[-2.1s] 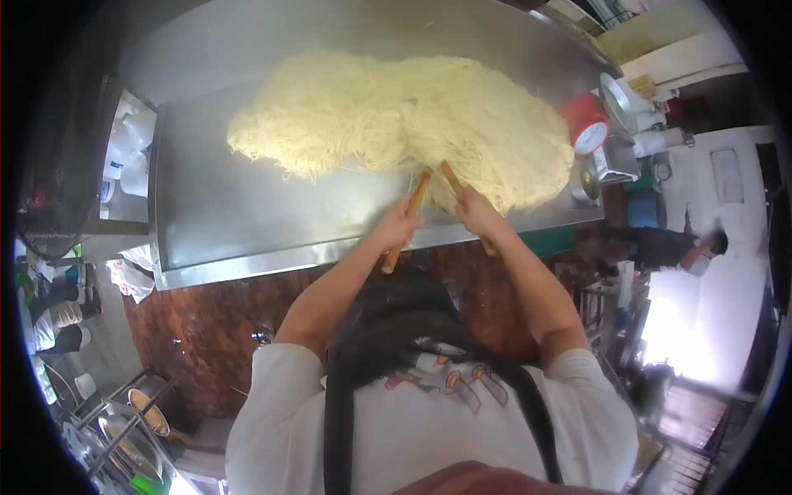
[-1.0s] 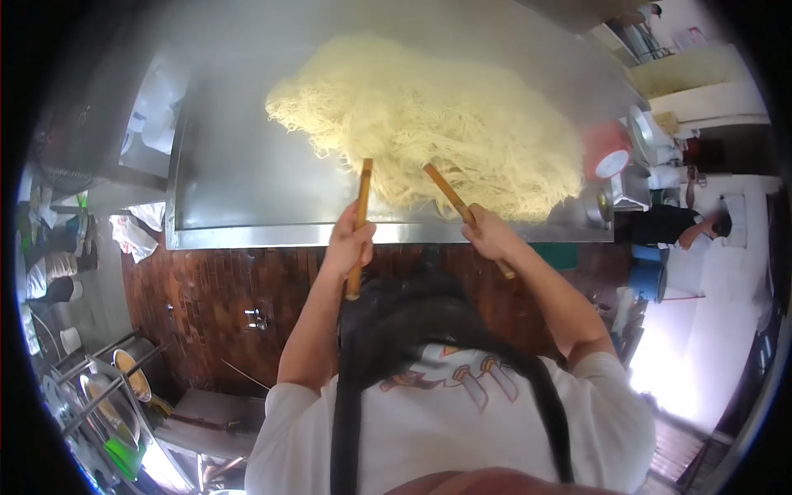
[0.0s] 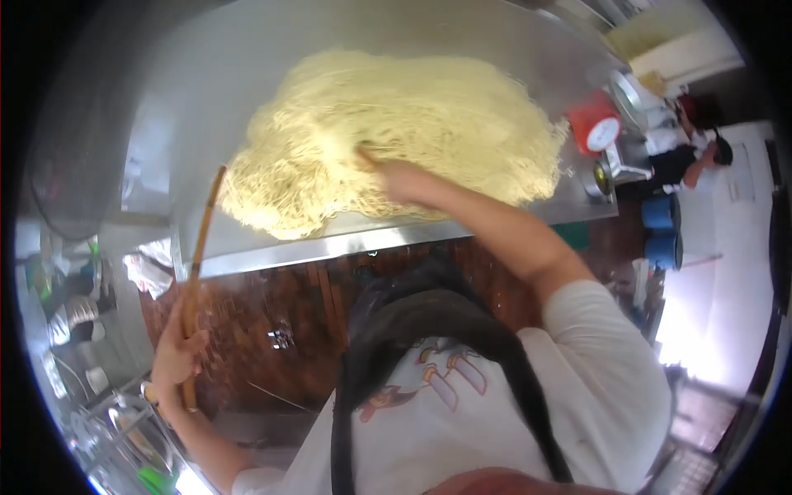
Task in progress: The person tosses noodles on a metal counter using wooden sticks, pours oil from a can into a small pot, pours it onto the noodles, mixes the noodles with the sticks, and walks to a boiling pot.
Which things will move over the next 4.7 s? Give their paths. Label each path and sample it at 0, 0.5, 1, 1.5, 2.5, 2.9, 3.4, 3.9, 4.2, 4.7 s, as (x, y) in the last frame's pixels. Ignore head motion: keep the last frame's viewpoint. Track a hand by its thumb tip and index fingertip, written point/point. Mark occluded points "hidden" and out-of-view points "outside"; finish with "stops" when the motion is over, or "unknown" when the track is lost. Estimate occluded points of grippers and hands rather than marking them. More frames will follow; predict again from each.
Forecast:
long wooden stick: (196, 272) (398, 174) (512, 147) (516, 178) (523, 185) stops
long wooden stick: (375, 165) (512, 179) (537, 137) (566, 192) (575, 199) stops
pile of yellow noodles: (394, 139) (439, 134) (527, 133) (534, 138) (397, 135) stops
small metal oil pot: (598, 181) (598, 181) (598, 181) (598, 181) (596, 177) (609, 167) (524, 137) (350, 169) (301, 196) (293, 217)
small metal ladle: hidden hidden hidden (615, 176) (615, 176) (603, 175) (521, 151) (354, 182) (307, 182) (314, 194)
left hand: (203, 334)/(186, 292) (397, 217)/(391, 185) (537, 153)/(526, 146) (531, 194)/(525, 172) (586, 193)/(578, 173) (588, 167)/(576, 169) (506, 151)/(502, 146) (335, 200)/(336, 196) (297, 221)/(295, 217) (285, 231)/(288, 233)
right hand: (395, 192)/(387, 184) (528, 209)/(527, 198) (554, 153)/(549, 157) (591, 219)/(586, 215) (591, 191)/(587, 195) (615, 180)/(613, 188) (564, 171)/(557, 147) (402, 218)/(371, 216) (324, 165)/(320, 161) (335, 151)/(334, 163)

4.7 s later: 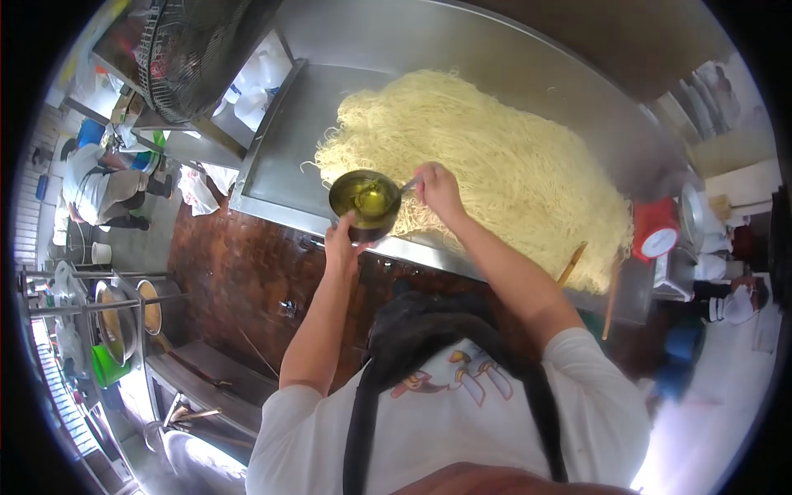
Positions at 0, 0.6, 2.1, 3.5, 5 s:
long wooden stick: (572, 265) (572, 265) (572, 265) (572, 265) (551, 222)
long wooden stick: (611, 297) (611, 297) (611, 297) (611, 297) (631, 320)
small metal oil pot: (364, 204) (474, 143) (474, 193) (660, 228) (639, 286)
small metal ladle: (390, 193) (494, 126) (509, 210) (640, 235) (638, 292)
left hand: (351, 213)/(351, 216) (469, 138)/(461, 146) (481, 200)/(458, 196) (655, 247)/(660, 226) (548, 240)/(535, 224)
right hand: (424, 165)/(418, 174) (544, 139)/(533, 137) (528, 221)/(528, 221) (661, 259)/(654, 255) (629, 362)/(633, 359)

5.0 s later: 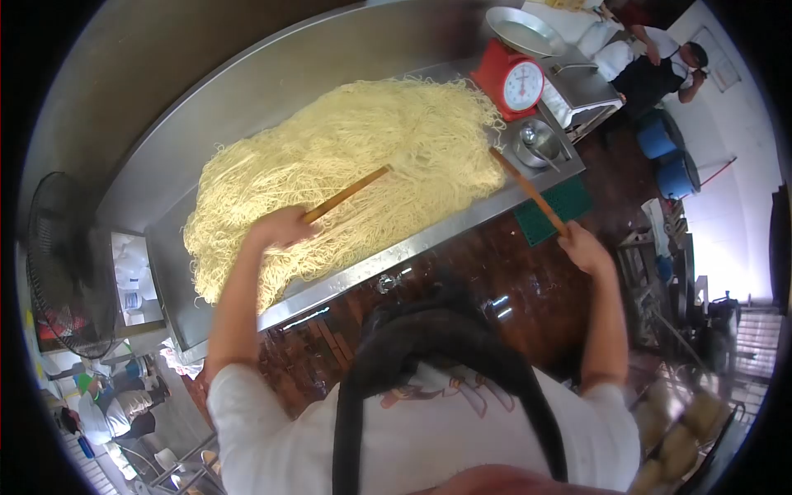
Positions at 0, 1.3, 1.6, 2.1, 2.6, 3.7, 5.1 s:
long wooden stick: (337, 199) (347, 191) (429, 140) (405, 104) (415, 192) (434, 205) (376, 173)
long wooden stick: (532, 193) (538, 161) (459, 117) (503, 119) (461, 170) (509, 188) (430, 165)
left hand: (320, 231)/(307, 225) (333, 252)/(324, 236) (446, 160)/(434, 152) (417, 133)/(403, 120) (418, 217)/(408, 199) (424, 236)/(423, 217) (388, 187)/(376, 166)
right hand: (562, 240)/(567, 231) (580, 191)/(575, 186) (474, 138)/(475, 141) (514, 137)/(515, 132) (467, 189)/(468, 189) (513, 213)/(514, 215) (438, 179)/(440, 174)

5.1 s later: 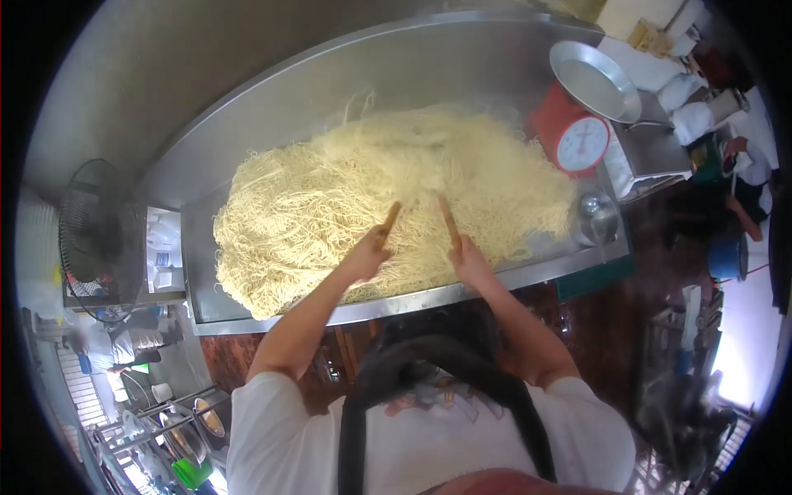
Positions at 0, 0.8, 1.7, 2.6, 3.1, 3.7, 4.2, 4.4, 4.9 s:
long wooden stick: (387, 226) (335, 236) (276, 297) (262, 266) (350, 228) (332, 224) (336, 283) (327, 290) (258, 286)
long wooden stick: (450, 225) (441, 183) (448, 252) (307, 203) (416, 193) (498, 179) (433, 260) (414, 257) (355, 272)
pile of yellow noodles: (386, 200) (360, 214) (312, 229) (291, 248) (352, 218) (375, 214) (353, 228) (331, 241) (291, 278)
left hand: (390, 252)/(385, 224) (328, 276)/(325, 251) (255, 361)/(256, 337) (269, 304)/(264, 277) (348, 261)/(344, 236) (334, 267)/(327, 237) (333, 332)/(330, 310) (333, 326)/(328, 301) (267, 329)/(262, 299)
right hand: (450, 248)/(457, 240) (470, 216)/(472, 212) (503, 322)/(509, 308) (331, 255)/(345, 240) (422, 221)/(429, 214) (509, 217)/(515, 209) (450, 292)/(454, 279) (431, 303)/(437, 290) (376, 323)/(392, 306)

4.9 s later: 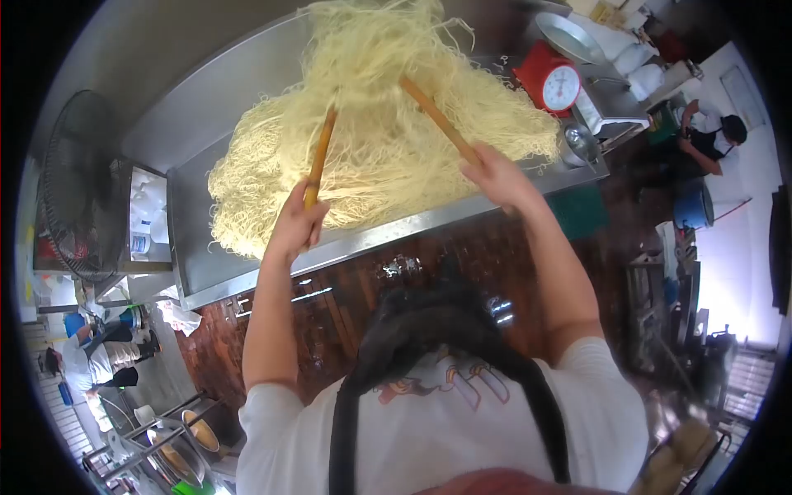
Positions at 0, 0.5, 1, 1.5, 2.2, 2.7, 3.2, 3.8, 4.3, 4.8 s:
long wooden stick: (319, 161) (479, 177) (328, 177) (251, 194) (253, 140) (264, 216) (295, 204) (296, 223) (283, 182) (273, 274)
long wooden stick: (442, 123) (546, 166) (599, 145) (411, 95) (304, 114) (375, 158) (318, 148) (369, 152) (325, 151) (407, 187)
pile of yellow noodles: (371, 136) (399, 139) (434, 113) (316, 126) (286, 138) (327, 142) (326, 148) (347, 145) (345, 148) (329, 145)
left hand: (327, 210)/(316, 183) (470, 209)/(467, 191) (307, 235)/(307, 203) (219, 267)/(221, 237) (257, 171)/(256, 153) (260, 264)/(256, 242) (306, 241)/(299, 224) (304, 251)/(295, 234) (304, 205)/(293, 191) (273, 327)/(264, 301)
right hand: (464, 166)/(472, 156) (553, 193)/(555, 198) (654, 190)/(649, 175) (478, 107)/(476, 97) (306, 136)/(315, 132) (402, 182)/(403, 171) (334, 178)/(343, 174) (396, 174)/(398, 169) (341, 179)/(347, 173) (459, 214)/(457, 200)

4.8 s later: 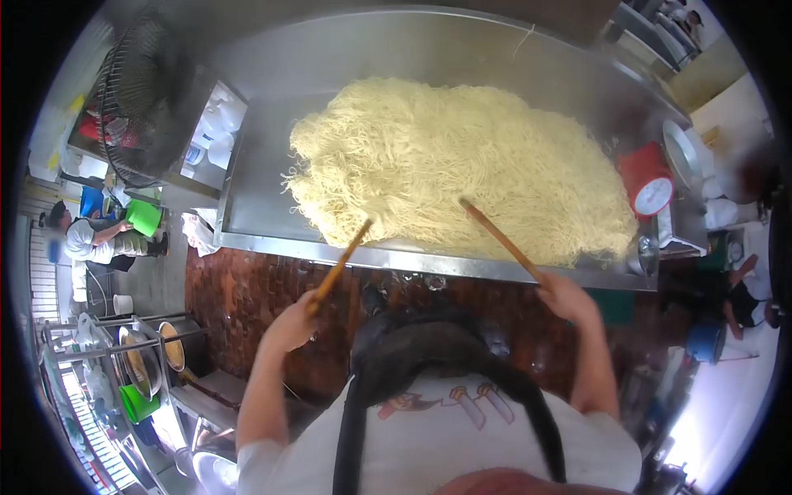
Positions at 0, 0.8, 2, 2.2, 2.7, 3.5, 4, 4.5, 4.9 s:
long wooden stick: (339, 266) (312, 179) (237, 193) (256, 192) (318, 179) (291, 162) (268, 159) (280, 193) (291, 191)
long wooden stick: (506, 244) (454, 120) (413, 146) (451, 159) (393, 181) (349, 125) (310, 99) (382, 152) (344, 178)
pile of yellow noodles: (455, 171) (341, 155) (361, 138) (370, 145) (400, 155) (380, 149) (348, 141) (384, 151) (381, 155)
left hand: (318, 317)/(319, 289) (284, 215)/(295, 198) (233, 255)/(231, 239) (235, 260)/(232, 238) (319, 212)/(318, 195) (286, 193)/(286, 178) (271, 202)/(270, 185) (273, 240)/(268, 221) (292, 224)/(293, 207)
right hand: (541, 292)/(543, 277) (520, 238)/(532, 211) (449, 188)/(454, 170) (492, 205)/(499, 191) (397, 208)/(406, 205) (365, 143)/(373, 140) (317, 135)/(326, 134) (398, 173)/(402, 167) (349, 195)/(357, 191)

